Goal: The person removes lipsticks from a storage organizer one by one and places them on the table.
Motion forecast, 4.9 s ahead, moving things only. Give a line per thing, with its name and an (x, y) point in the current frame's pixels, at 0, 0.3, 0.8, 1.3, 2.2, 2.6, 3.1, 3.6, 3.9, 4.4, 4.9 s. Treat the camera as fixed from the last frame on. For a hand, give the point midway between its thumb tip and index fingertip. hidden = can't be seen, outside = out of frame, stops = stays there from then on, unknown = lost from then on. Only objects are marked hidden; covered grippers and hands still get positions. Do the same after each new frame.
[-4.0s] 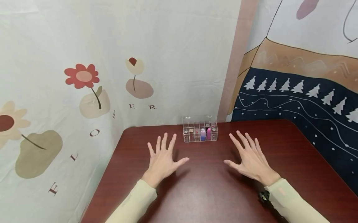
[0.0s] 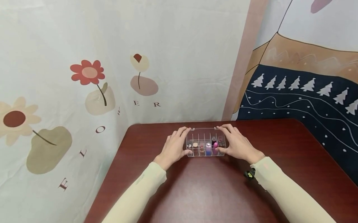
clear plastic lipstick organizer: (206, 143) (206, 146) (207, 151) (207, 155) (208, 159) stops
black lipstick: (214, 141) (214, 145) (216, 149) (215, 153) (216, 157) stops
clear rose-gold lipstick: (221, 140) (221, 144) (223, 148) (222, 152) (223, 157) stops
left hand: (186, 140) (186, 144) (187, 148) (186, 153) (186, 157) (189, 156) stops
right hand: (212, 138) (213, 142) (213, 147) (214, 151) (214, 156) (213, 156) (213, 154) (212, 153) (212, 155) stops

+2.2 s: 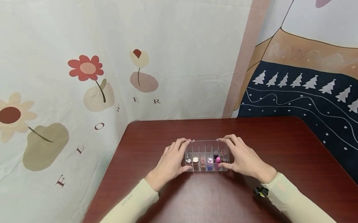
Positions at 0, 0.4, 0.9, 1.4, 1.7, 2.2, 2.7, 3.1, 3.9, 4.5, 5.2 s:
black lipstick: (216, 155) (216, 155) (216, 155) (216, 155) (216, 155) (216, 155) (216, 155) (216, 155) (216, 154) (217, 152) (220, 146)
right hand: (214, 154) (213, 153) (213, 152) (212, 150) (212, 152) (210, 154) (210, 154) (210, 154) (211, 151) (212, 149) (216, 142)

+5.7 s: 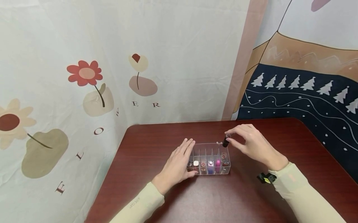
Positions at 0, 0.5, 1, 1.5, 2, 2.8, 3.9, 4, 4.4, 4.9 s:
black lipstick: (226, 141) (234, 138) (239, 139) (240, 143) stops
right hand: (223, 139) (231, 135) (236, 137) (237, 139) (237, 142) (237, 142) (237, 141) (237, 141) (233, 142) (226, 147)

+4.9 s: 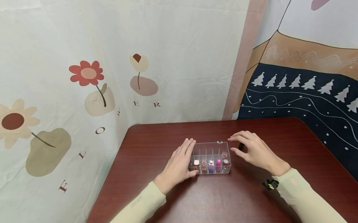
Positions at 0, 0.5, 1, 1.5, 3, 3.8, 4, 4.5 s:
right hand: (226, 146) (221, 152) (220, 154) (218, 156) (218, 156) (223, 152) stops

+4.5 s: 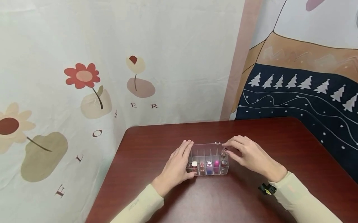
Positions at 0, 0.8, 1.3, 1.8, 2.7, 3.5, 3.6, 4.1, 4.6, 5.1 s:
clear rose-gold lipstick: (224, 152) (226, 148) (230, 145) (236, 142) (248, 139) (251, 141) (251, 142) (248, 144) stops
right hand: (221, 151) (224, 146) (228, 144) (235, 140) (246, 136) (247, 138) (247, 139) (244, 140) stops

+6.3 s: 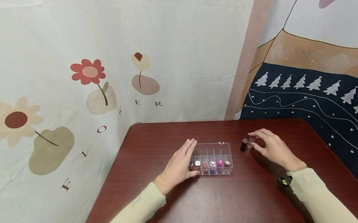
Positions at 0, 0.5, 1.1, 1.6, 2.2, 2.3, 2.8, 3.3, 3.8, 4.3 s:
right hand: (247, 140) (244, 141) (240, 146) (235, 149) (230, 153) (229, 154) (225, 159) (223, 161) stops

